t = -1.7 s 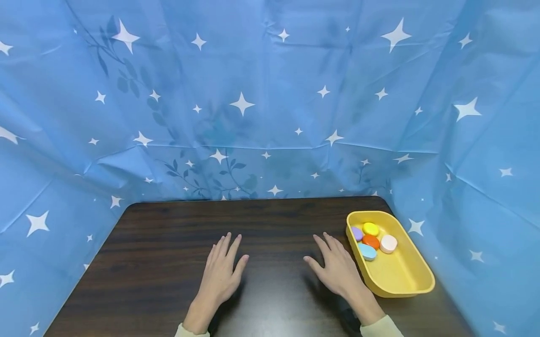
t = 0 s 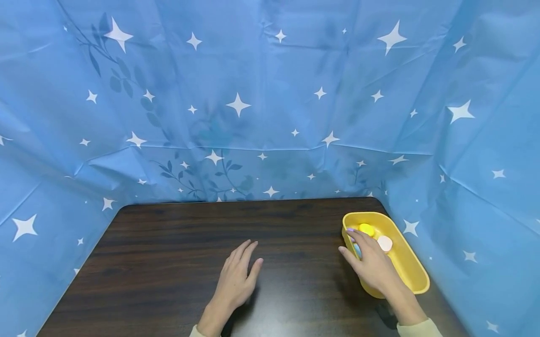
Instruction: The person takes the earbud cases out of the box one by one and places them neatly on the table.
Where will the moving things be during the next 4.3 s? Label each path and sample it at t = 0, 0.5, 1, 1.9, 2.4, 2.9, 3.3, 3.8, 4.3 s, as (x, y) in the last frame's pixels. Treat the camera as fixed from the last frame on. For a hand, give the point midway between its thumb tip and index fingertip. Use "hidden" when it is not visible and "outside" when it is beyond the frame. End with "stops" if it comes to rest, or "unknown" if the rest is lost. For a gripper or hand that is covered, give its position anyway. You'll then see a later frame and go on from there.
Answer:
left hand: (264, 252) (266, 249) (270, 247) (284, 247) (289, 249) (295, 248) (300, 249) (306, 249) (312, 250)
right hand: (349, 240) (366, 235) (383, 231) (402, 234) (406, 242) stops

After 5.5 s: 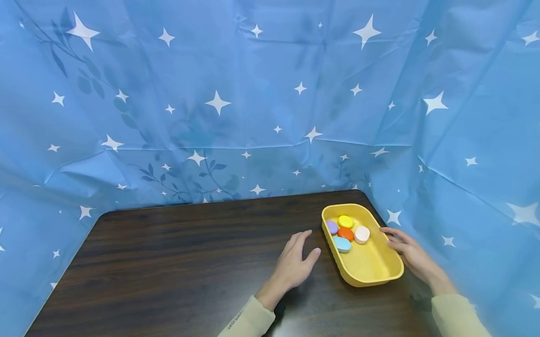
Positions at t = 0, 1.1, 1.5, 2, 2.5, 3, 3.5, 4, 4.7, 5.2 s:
yellow plastic box: (362, 245) (362, 245) (362, 245) (362, 245) (362, 245) (361, 245) (358, 245) (353, 245) (346, 244) (341, 243)
pale pink earbud case: (362, 235) (362, 235) (362, 235) (362, 235) (362, 234) (361, 235) (358, 235) (354, 234) (348, 234) (344, 233)
left hand: (320, 240) (334, 238) (339, 238) (341, 237) (345, 242) (344, 242) (340, 242) (334, 241) (326, 239) (322, 239)
right hand: (388, 236) (388, 235) (388, 235) (388, 235) (388, 236) (388, 236) (384, 236) (379, 235) (373, 235) (368, 237)

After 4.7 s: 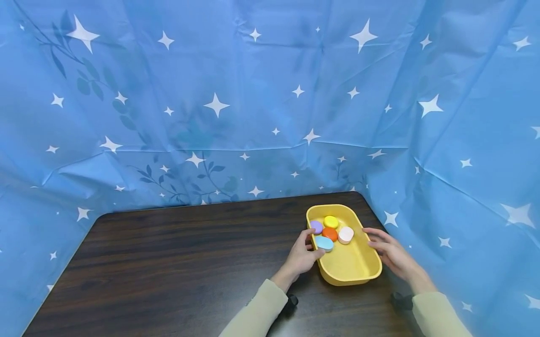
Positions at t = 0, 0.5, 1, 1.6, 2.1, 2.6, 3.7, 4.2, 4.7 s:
yellow plastic box: (343, 245) (339, 244) (336, 244) (329, 244) (325, 245) (322, 246) (313, 249) (311, 249) (307, 249)
pale pink earbud case: (346, 235) (342, 234) (338, 235) (332, 235) (328, 236) (326, 236) (318, 239) (316, 239) (313, 239)
left hand: (324, 240) (320, 240) (316, 240) (310, 240) (305, 241) (302, 241) (292, 244) (289, 244) (285, 244)
right hand: (370, 236) (366, 238) (363, 238) (357, 237) (352, 238) (349, 239) (341, 241) (339, 241) (335, 242)

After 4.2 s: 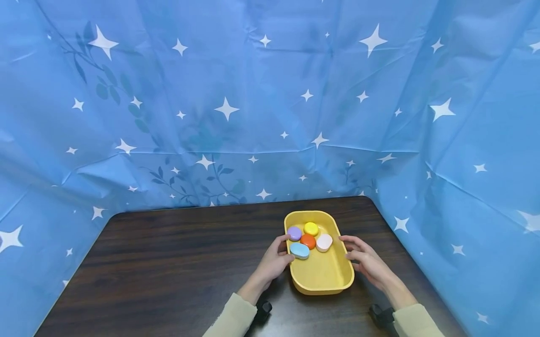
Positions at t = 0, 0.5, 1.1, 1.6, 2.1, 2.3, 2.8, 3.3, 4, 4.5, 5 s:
yellow plastic box: (319, 253) (314, 253) (308, 254) (305, 253) (300, 254) (299, 253) (297, 254) (296, 255) (289, 255) (283, 255) (279, 256)
pale pink earbud case: (324, 242) (320, 243) (314, 244) (311, 243) (307, 242) (305, 243) (304, 243) (303, 244) (297, 245) (292, 245) (288, 245)
left hand: (297, 247) (293, 247) (286, 248) (283, 248) (277, 248) (276, 248) (274, 249) (273, 249) (266, 251) (260, 252) (255, 252)
right hand: (347, 246) (343, 246) (337, 247) (333, 246) (329, 246) (327, 247) (325, 246) (324, 247) (317, 248) (312, 248) (308, 248)

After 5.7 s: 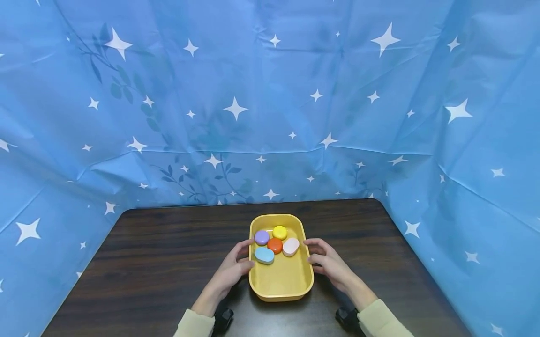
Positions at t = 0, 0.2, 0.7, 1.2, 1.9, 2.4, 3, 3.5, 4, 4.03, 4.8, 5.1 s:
yellow plastic box: (280, 257) (278, 258) (274, 260) (270, 260) (263, 260) (258, 261) (252, 260) (248, 260) stops
pale pink earbud case: (290, 247) (289, 247) (285, 249) (282, 248) (276, 249) (271, 249) (266, 249) (262, 250) (259, 250) stops
left hand: (257, 253) (256, 253) (251, 254) (247, 255) (241, 255) (236, 255) (230, 255) (225, 256) stops
right hand: (309, 250) (308, 251) (304, 252) (300, 253) (293, 253) (289, 254) (283, 254) (279, 254) (275, 254) (275, 254) (273, 246) (265, 247)

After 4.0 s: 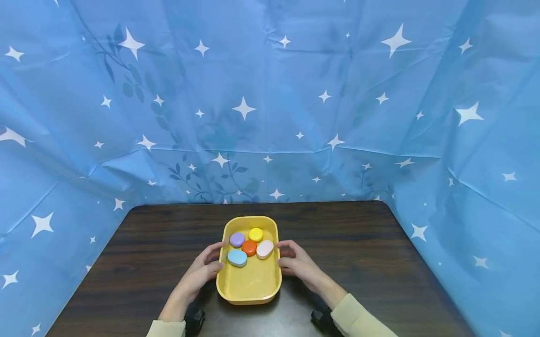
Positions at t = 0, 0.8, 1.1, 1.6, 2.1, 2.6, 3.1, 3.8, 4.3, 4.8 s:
right hand: (280, 254) (278, 245) (270, 246) (260, 250) (258, 254) (258, 255) (259, 257) (256, 261) (255, 258) (256, 255)

